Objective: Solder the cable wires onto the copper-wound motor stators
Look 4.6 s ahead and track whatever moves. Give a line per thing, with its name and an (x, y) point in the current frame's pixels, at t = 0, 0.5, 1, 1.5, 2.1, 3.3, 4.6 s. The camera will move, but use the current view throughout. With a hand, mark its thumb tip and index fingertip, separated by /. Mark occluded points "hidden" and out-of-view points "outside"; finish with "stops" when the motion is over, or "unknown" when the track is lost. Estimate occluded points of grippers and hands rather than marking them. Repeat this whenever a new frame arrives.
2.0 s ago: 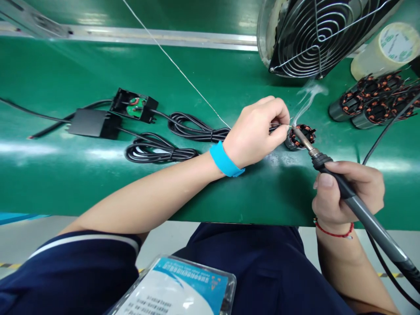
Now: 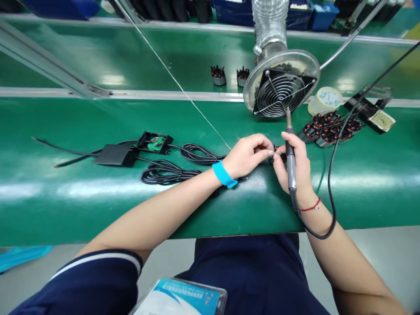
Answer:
soldering iron: (290, 157) (290, 157) (290, 157) (290, 156) (307, 187) (306, 198) (314, 169)
left hand: (269, 151)/(270, 154) (278, 154)/(275, 149) (265, 147)/(260, 148) (267, 150)/(264, 151) (265, 154)/(265, 155) (262, 152)/(262, 153) (261, 150)/(261, 146)

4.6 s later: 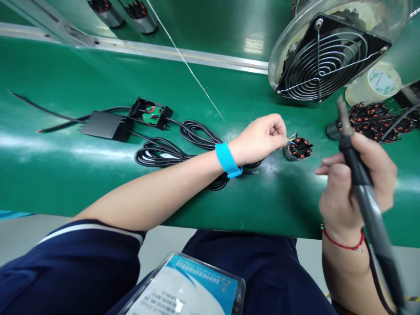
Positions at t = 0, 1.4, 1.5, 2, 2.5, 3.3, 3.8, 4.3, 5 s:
soldering iron: (362, 188) (313, 153) (316, 153) (317, 152) (321, 153) (329, 155) (324, 156) (326, 152) (324, 158)
copper-wound motor stator: (298, 150) (293, 148) (294, 149) (292, 151) (293, 151) (298, 159) (300, 165) (299, 166) (295, 163)
left hand: (281, 143)/(283, 139) (284, 143)/(286, 145) (284, 144)/(286, 147) (286, 142)/(287, 145) (289, 143)/(285, 145) (287, 147)/(286, 144) (292, 144)/(288, 146) (292, 146)/(287, 145) (289, 143)/(288, 145)
right hand: (330, 166)/(352, 133) (300, 156)/(297, 133) (299, 155)/(298, 131) (294, 155)/(302, 128) (294, 154)/(307, 129) (299, 147)/(313, 127) (297, 153)/(309, 125) (296, 146)/(311, 120) (299, 153)/(306, 130)

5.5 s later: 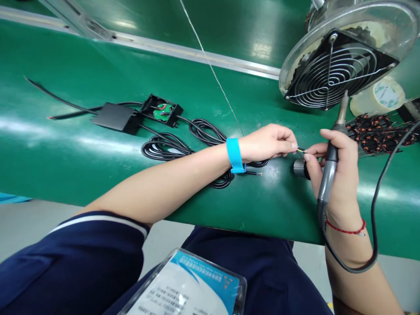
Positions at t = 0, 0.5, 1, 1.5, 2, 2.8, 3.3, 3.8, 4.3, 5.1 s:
soldering iron: (331, 157) (329, 159) (322, 160) (340, 164) (331, 162) (341, 159) (322, 162) (303, 165) (314, 164) (316, 165)
copper-wound motor stator: (301, 168) (298, 167) (298, 167) (282, 129) (269, 95) stops
copper-wound motor stator: hidden hidden hidden hidden (356, 135) (329, 145) (290, 155) (288, 158) (297, 155) (298, 157)
coiled black cable with open circuit board box: (207, 132) (206, 133) (207, 133) (194, 129) (211, 127) stops
left hand: (296, 148)/(293, 151) (296, 148)/(293, 150) (295, 145)/(293, 150) (273, 104)/(276, 112) (294, 140)/(293, 141) (292, 147)/(288, 148) (281, 149)/(273, 153) (296, 137)/(282, 146) (295, 145)/(290, 148) (279, 161)/(276, 162)
right hand: (306, 157)/(319, 133) (300, 156)/(318, 131) (300, 158)/(310, 136) (319, 153)/(333, 133) (304, 158)/(322, 137) (325, 152)/(334, 134) (297, 164)/(307, 139) (283, 169)/(289, 146) (292, 164)/(301, 142) (299, 167)/(303, 140)

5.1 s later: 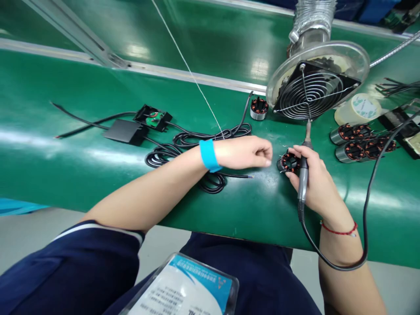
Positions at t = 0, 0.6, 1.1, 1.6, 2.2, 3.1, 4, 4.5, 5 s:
soldering iron: (304, 171) (326, 172) (324, 178) (325, 180) (326, 182) (326, 176) (318, 205) (318, 206) (320, 209)
coiled black cable with black adapter box: (166, 156) (190, 159) (201, 154) (204, 156) (205, 159) (196, 152) (204, 147) stops
left hand: (269, 168)/(267, 168) (264, 164)/(260, 166) (277, 173)/(267, 166) (283, 154)/(271, 163) (290, 178)/(277, 186) (272, 153)/(272, 155) (273, 148)/(273, 153) stops
right hand: (289, 173)/(291, 148) (298, 166)/(313, 143) (288, 169)/(313, 144) (290, 170)/(309, 148) (287, 176)/(312, 152) (308, 165)/(321, 143) (299, 187)/(302, 176) stops

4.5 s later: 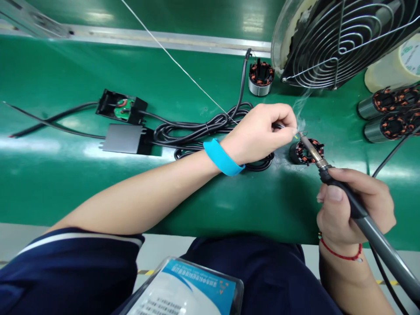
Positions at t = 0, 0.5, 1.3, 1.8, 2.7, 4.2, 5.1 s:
soldering iron: (360, 216) (363, 219) (370, 172) (330, 149) (350, 153) (385, 197) (353, 229)
left hand: (286, 131)/(287, 138) (289, 131)/(288, 139) (290, 133)/(290, 141) (294, 129)/(294, 139) (297, 136)/(297, 141) (283, 139)/(285, 145) (287, 137)/(287, 144)
right hand: (326, 186)/(335, 169) (326, 187)/(336, 170) (328, 147)/(347, 108) (309, 138)/(324, 107) (308, 141)/(351, 108) (342, 170)/(372, 139) (319, 194)/(331, 179)

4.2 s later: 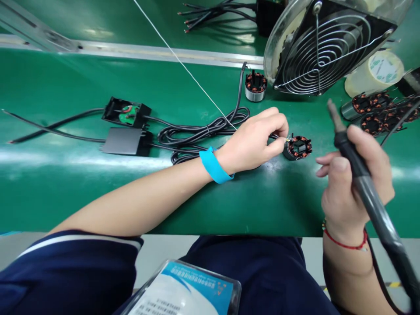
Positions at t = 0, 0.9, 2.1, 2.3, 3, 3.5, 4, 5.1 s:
soldering iron: (362, 179) (340, 210) (317, 138) (318, 149) (323, 150) (321, 151) (313, 149) (342, 216)
copper-wound motor stator: (298, 148) (298, 148) (291, 146) (291, 147) (292, 149) (290, 148) (289, 144) (295, 144)
left hand: (277, 138)/(279, 143) (281, 136)/(280, 142) (283, 136)/(283, 141) (285, 132)/(284, 137) (283, 140)/(286, 145) (279, 135)/(283, 144) (280, 136)/(281, 139) (282, 141)/(279, 142)
right hand: (328, 160)/(348, 133) (310, 185)/(319, 168) (296, 142)/(307, 111) (292, 147)/(307, 117) (299, 138)/(308, 116) (293, 143)/(308, 114) (291, 151)/(302, 120) (308, 190)/(313, 179)

